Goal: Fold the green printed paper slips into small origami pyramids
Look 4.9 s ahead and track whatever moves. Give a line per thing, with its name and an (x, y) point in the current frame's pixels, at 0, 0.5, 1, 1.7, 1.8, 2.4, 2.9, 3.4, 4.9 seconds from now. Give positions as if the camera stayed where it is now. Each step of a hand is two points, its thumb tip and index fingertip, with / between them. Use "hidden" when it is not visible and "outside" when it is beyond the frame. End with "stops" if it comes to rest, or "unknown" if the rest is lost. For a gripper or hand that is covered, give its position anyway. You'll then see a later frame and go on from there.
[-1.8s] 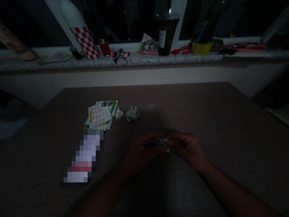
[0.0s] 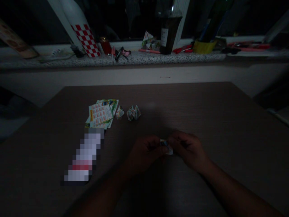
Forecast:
folded green printed paper pyramid: (167, 147) (165, 145) (162, 143) (164, 150) (164, 150) (164, 145) (164, 148) (163, 140) (164, 142)
left hand: (170, 149)/(167, 152) (166, 145)/(167, 155) (161, 138)/(161, 155) (164, 147)/(159, 162) (163, 147)/(158, 162) (163, 141)/(162, 159) (163, 148)/(161, 161) (158, 135)/(156, 150) (164, 141)/(163, 147)
right hand: (168, 139)/(171, 149) (166, 137)/(168, 146) (168, 146)/(167, 145) (166, 149)/(168, 158) (166, 149)/(169, 159) (165, 144)/(165, 152) (165, 146)/(165, 155) (165, 143)/(163, 144) (166, 140)/(165, 146)

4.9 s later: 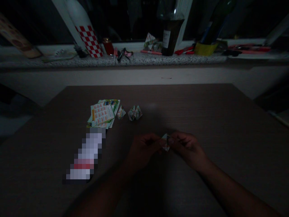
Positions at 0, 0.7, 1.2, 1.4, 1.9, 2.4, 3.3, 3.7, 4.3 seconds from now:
folded green printed paper pyramid: (166, 142) (165, 142) (164, 146) (164, 147) (166, 140) (176, 139) (169, 147) (168, 147) (169, 151)
left hand: (166, 141)/(164, 147) (166, 143)/(164, 145) (164, 142)/(163, 144) (163, 142)/(162, 145) (156, 138)/(156, 141) (170, 155)/(170, 156) (168, 144)/(168, 150) (167, 143)/(166, 148) (170, 148)/(167, 154)
right hand: (168, 140)/(167, 147) (167, 142)/(166, 145) (165, 143)/(164, 147) (166, 142)/(164, 148) (173, 131)/(171, 134) (182, 126)/(180, 130) (173, 135)/(171, 140) (170, 144)/(173, 160) (173, 142)/(175, 159)

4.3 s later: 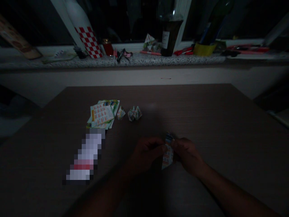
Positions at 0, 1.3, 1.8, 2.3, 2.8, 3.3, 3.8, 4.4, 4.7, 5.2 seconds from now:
folded green printed paper pyramid: (168, 151) (161, 139) (163, 141) (164, 142) (164, 141) (164, 144) (164, 142) (163, 139) (163, 139) (165, 136)
left hand: (169, 148)/(167, 154) (159, 142)/(162, 137) (161, 142)/(163, 142) (162, 143)/(163, 144) (161, 142)/(162, 144) (162, 143)/(164, 146) (161, 144)/(161, 143) (160, 139)/(162, 141) (160, 138)/(161, 139) (164, 143)/(163, 146)
right hand: (172, 142)/(174, 160) (170, 143)/(165, 140) (168, 144)/(165, 142) (169, 146)/(165, 145) (170, 144)/(167, 143) (168, 145)/(164, 144) (166, 144)/(165, 141) (168, 139)/(166, 138) (168, 138)/(165, 136) (168, 139)/(166, 132)

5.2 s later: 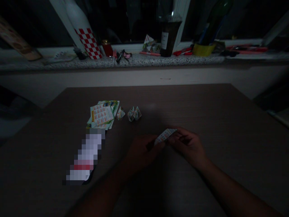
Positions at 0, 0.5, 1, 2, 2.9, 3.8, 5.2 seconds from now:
folded green printed paper pyramid: (165, 136) (165, 134) (163, 135) (157, 137) (147, 133) (149, 133) (148, 139)
left hand: (163, 144)/(162, 146) (162, 142)/(161, 151) (162, 140)/(161, 142) (158, 137)/(157, 138) (146, 130)/(147, 135) (148, 131)/(148, 137) (155, 137)/(153, 139)
right hand: (168, 139)/(166, 132) (166, 140)/(163, 136) (165, 140)/(163, 140) (163, 143)/(156, 136) (151, 136)/(146, 135) (152, 136)/(147, 136) (155, 143)/(149, 141)

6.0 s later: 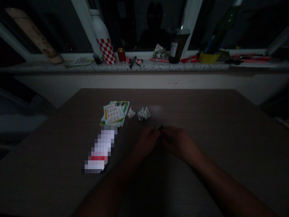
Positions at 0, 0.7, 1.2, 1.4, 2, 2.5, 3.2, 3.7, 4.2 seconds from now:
folded green printed paper pyramid: (160, 131) (160, 132) (160, 128) (160, 118) (154, 113) stops
green paper slip with QR code: hidden hidden hidden hidden hidden hidden (116, 109) (142, 105) (165, 138)
left hand: (160, 132)/(159, 137) (161, 134)/(161, 140) (163, 131)/(163, 133) (157, 126)/(153, 122) (150, 124)/(148, 123) (124, 118)/(121, 115) (123, 114)/(119, 117) (140, 109)/(138, 111) (169, 129)/(166, 129)
right hand: (164, 139)/(160, 139) (161, 139)/(159, 138) (164, 135)/(161, 136) (161, 124)/(160, 124) (154, 114)/(155, 115) (160, 120)/(158, 118) (166, 128)/(163, 126) (165, 131)/(164, 116) (173, 135)/(173, 121)

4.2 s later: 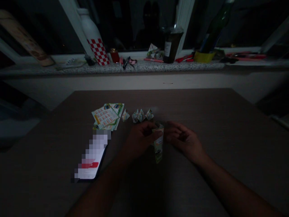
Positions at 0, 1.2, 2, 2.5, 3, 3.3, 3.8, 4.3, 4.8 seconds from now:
green paper slip with QR code: (158, 143) (166, 143) (166, 143) (166, 144) (166, 144) (166, 144) (166, 143) (164, 144) (161, 144)
left hand: (162, 133)/(160, 133) (161, 136)/(159, 136) (161, 136)/(160, 137) (161, 136)/(160, 137) (161, 136)/(159, 137) (161, 136)/(159, 137) (161, 135)/(160, 137) (159, 134)/(152, 131) (155, 136)/(151, 137)

